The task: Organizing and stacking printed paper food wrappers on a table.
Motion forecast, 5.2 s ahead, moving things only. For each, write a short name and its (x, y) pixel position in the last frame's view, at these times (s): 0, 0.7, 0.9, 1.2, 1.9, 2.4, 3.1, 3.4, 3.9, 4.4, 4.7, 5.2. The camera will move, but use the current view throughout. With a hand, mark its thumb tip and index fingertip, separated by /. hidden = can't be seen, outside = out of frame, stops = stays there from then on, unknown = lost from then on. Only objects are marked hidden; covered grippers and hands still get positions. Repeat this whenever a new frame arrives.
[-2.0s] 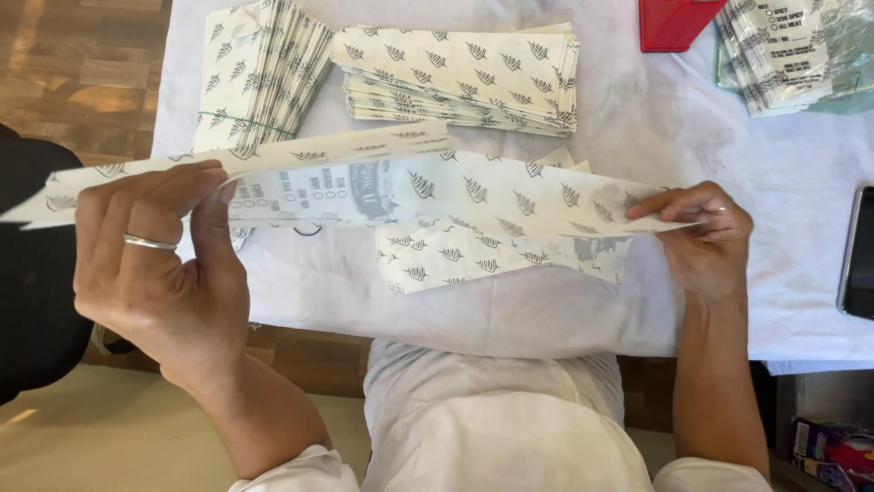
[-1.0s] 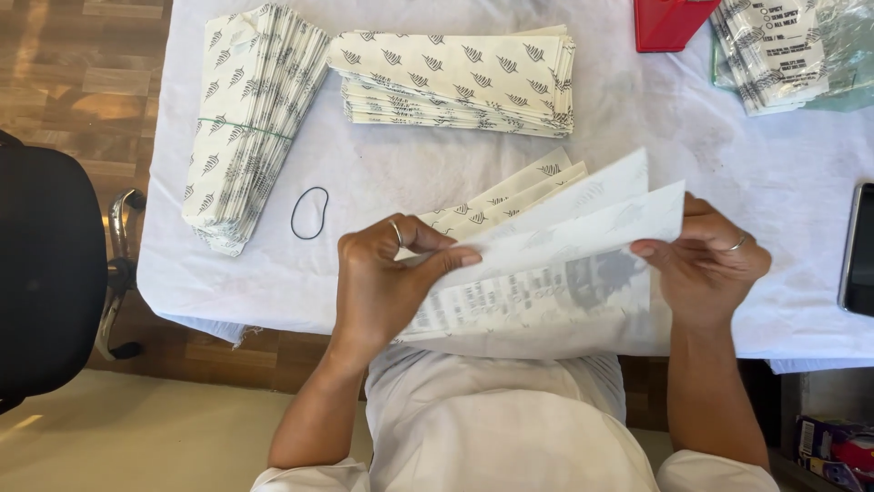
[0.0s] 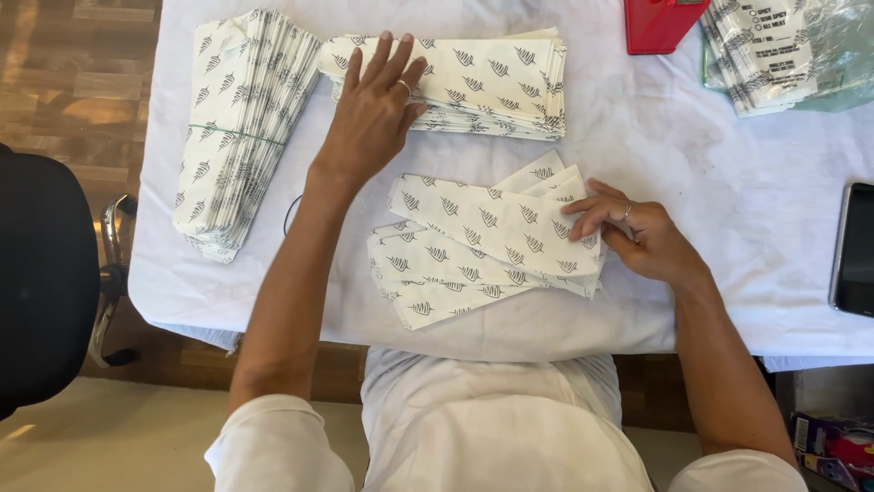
fern-print paper wrapper: (498, 223) (511, 242) hidden hidden hidden hidden hidden hidden hidden hidden hidden hidden
fern-print paper wrapper: (444, 71) (518, 210) (538, 232) (542, 257) (629, 299) (582, 292) (543, 271) (541, 272) (627, 214) (492, 220) (495, 246) (498, 258)
fern-print paper wrapper: hidden hidden hidden hidden (498, 250) (498, 229) (498, 229) (498, 229) hidden hidden hidden hidden
fern-print paper wrapper: hidden (443, 72) (443, 72) (443, 72) (443, 72) (443, 72) (443, 72) (443, 72) (443, 72) (443, 72) (441, 72) (516, 212)
left hand: (421, 106)/(419, 66) (484, 207)/(471, 202) (492, 244)/(476, 244) (482, 257)/(482, 252) (455, 221)/(446, 222) (463, 233)/(467, 237) (485, 280)/(469, 276) (481, 282)/(460, 279) (451, 257)/(448, 265) (406, 104)/(400, 87) (411, 93)/(417, 91) (491, 212)/(477, 205)
right hand: (600, 224)/(589, 237) (634, 215)/(640, 148) (632, 222)/(634, 195) (627, 235)/(625, 221) (762, 243)/(747, 248) (673, 223)/(686, 214) (623, 255)/(676, 220) (624, 259)/(641, 242) (799, 193)/(816, 177) (580, 235)/(569, 236) (609, 238)/(595, 263) (628, 219)/(647, 178)

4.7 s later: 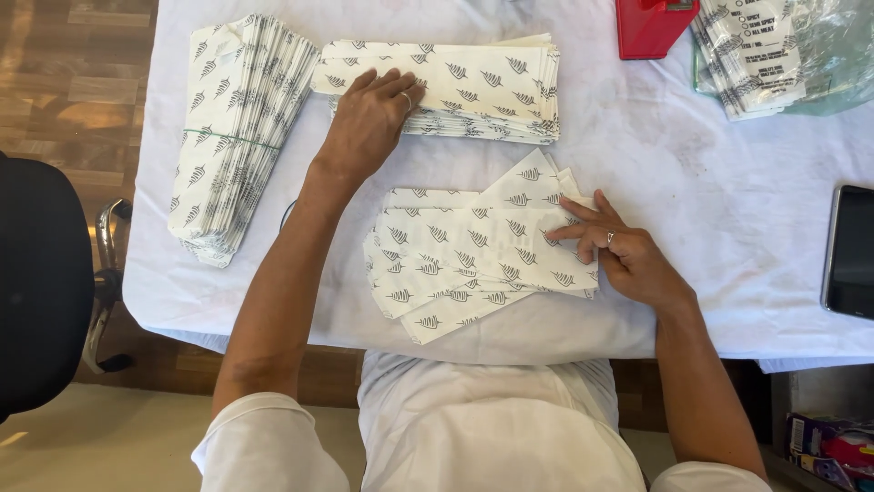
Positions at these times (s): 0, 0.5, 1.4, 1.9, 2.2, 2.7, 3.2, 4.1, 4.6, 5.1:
fern-print paper wrapper: (437, 77) (512, 214) (529, 254) (635, 267) (587, 235) (536, 252) (528, 262) (482, 246) (499, 280) (500, 237)
fern-print paper wrapper: hidden hidden hidden (519, 212) (457, 223) (452, 190) stops
left hand: (407, 97)/(413, 95) (487, 215)/(474, 208) (493, 266)/(474, 266) (446, 223)/(442, 224) (479, 280)/(479, 283) (482, 264)/(469, 269) (478, 275)/(461, 275) (442, 213)/(433, 209) (426, 183)/(416, 186) (453, 272)/(461, 236)
right hand: (605, 240)/(591, 265) (623, 221)/(641, 180) (604, 251)/(642, 216) (749, 216)/(774, 225) (726, 217)/(738, 202) (624, 223)/(625, 216) (603, 254)/(664, 196) (519, 269)/(511, 244) (564, 286)/(557, 284) (602, 256)/(595, 249)

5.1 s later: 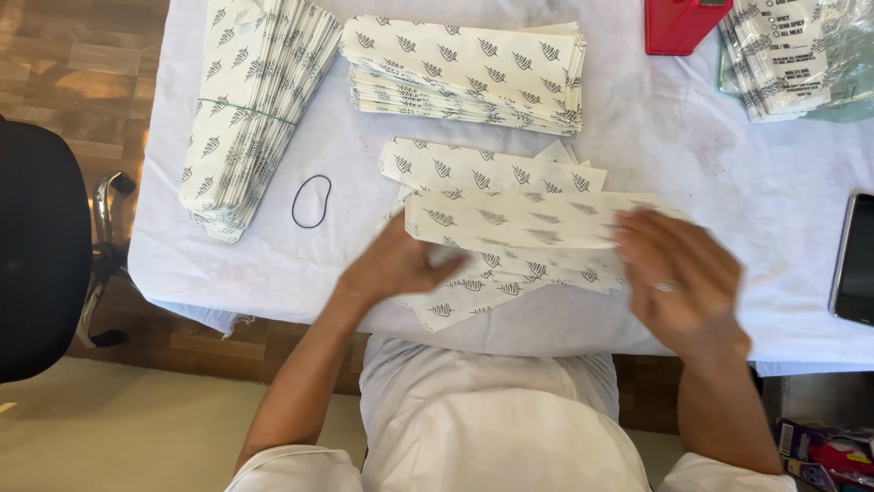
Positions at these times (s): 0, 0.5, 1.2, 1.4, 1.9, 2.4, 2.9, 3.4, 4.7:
fern-print paper wrapper: (526, 221) (511, 220) (529, 247) hidden hidden hidden hidden hidden hidden
fern-print paper wrapper: (462, 57) (465, 58) (539, 203) (538, 240) (535, 246) (565, 318) (512, 251) hidden hidden
fern-print paper wrapper: hidden hidden hidden hidden hidden (466, 204) (445, 137) (554, 260) (503, 235)
left hand: (468, 258)/(478, 222) (439, 85)/(450, 47) (500, 237)/(484, 232) (489, 230)/(482, 230) (502, 258)/(482, 247) (407, 182)/(403, 172) (377, 181)/(343, 197) (498, 269)/(459, 264) (424, 104)/(434, 92)
right hand: (628, 246)/(620, 239) (542, 271)/(561, 257) (603, 206)/(610, 174) (599, 224)/(629, 183) (615, 224)/(638, 200) (792, 312)/(709, 294) (604, 256)/(590, 269) (638, 260)/(654, 256) (619, 234)/(600, 262)

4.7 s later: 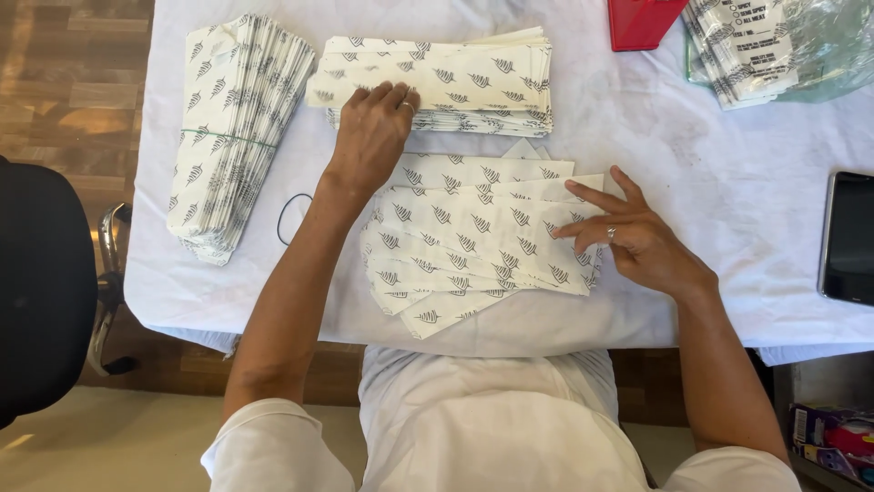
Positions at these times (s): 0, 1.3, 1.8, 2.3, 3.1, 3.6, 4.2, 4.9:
fern-print paper wrapper: (430, 79) (572, 289) (602, 312) (561, 281) (527, 282) (557, 254) (487, 242) (490, 270)
fern-print paper wrapper: hidden (511, 184) (507, 242) (507, 237) hidden hidden hidden hidden
left hand: (402, 114)/(411, 101) (455, 208)/(442, 214) (498, 284)/(480, 249) (495, 278)/(496, 278) (484, 275)/(472, 266) (427, 228)/(429, 249) (338, 157)/(347, 150) (422, 98)/(407, 112)
right hand: (598, 227)/(580, 256) (724, 292)/(717, 290) (788, 229)/(798, 236) (666, 214)/(673, 219) (597, 259)/(610, 241) (804, 221)/(804, 225) (544, 321)/(529, 269) (526, 244)/(524, 172)

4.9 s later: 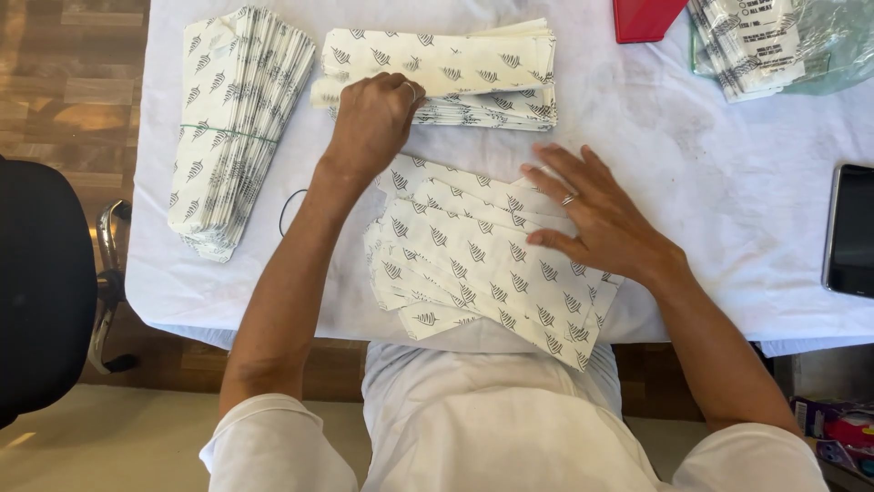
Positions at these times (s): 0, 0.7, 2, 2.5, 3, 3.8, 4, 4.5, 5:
fern-print paper wrapper: (434, 68) (532, 212) (604, 288) (501, 247) hidden hidden hidden hidden hidden
fern-print paper wrapper: hidden hidden (499, 203) (433, 123) (546, 232) (530, 266) (489, 262) (489, 277) (490, 246)
left hand: (421, 94)/(406, 108) (496, 240)/(460, 237) (449, 205)/(438, 211) (375, 150)/(345, 165) (475, 259)/(453, 239) (459, 293)/(473, 274) (348, 174)/(366, 187) (436, 117)/(441, 72) (430, 91)/(420, 114)
right hand: (528, 241)/(525, 168) (598, 212)/(647, 161) (803, 281)/(779, 249) (628, 266)/(605, 259) (619, 249)/(679, 184) (641, 267)/(665, 237) (594, 261)/(576, 280) (530, 333)/(496, 262) (558, 280)/(516, 228)

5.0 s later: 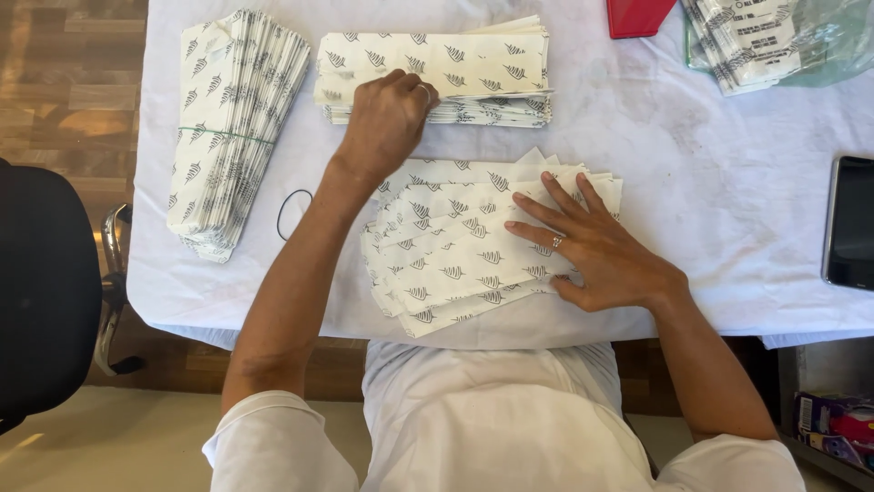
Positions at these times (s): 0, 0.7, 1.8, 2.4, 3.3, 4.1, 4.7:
fern-print paper wrapper: (434, 68) (511, 230) (513, 249) (555, 306) (541, 252) (492, 236) (488, 237)
left hand: (424, 90)/(414, 114) (498, 243)/(484, 233) (487, 221)/(461, 226) (492, 235)/(480, 233) (473, 221)/(413, 230) (383, 118)/(381, 106) (422, 113)/(421, 116)
right hand: (553, 276)/(510, 224) (612, 192)/(622, 181) (605, 259)/(649, 262) (642, 223)/(655, 222) (639, 271)/(652, 247) (591, 231)/(574, 244) (607, 225)/(596, 230)

